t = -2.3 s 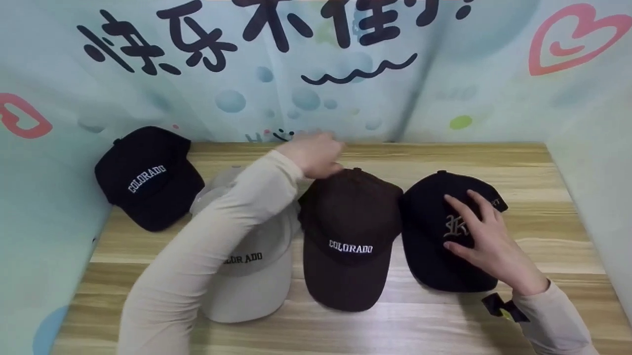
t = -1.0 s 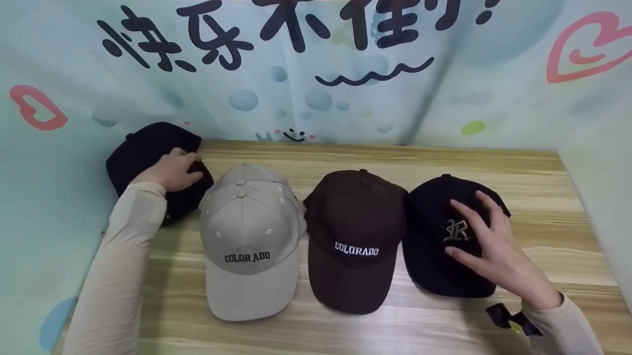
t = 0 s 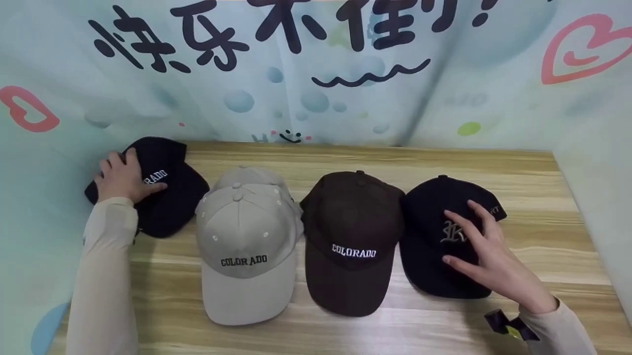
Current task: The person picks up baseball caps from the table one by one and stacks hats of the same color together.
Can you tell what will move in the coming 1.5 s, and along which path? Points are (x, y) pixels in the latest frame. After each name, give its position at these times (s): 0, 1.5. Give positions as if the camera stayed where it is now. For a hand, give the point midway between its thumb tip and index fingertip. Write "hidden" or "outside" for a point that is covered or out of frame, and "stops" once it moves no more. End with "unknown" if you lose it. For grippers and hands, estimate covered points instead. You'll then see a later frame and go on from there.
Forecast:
black COLORADO cap: (153, 184) (147, 146)
left hand: (147, 159) (121, 103)

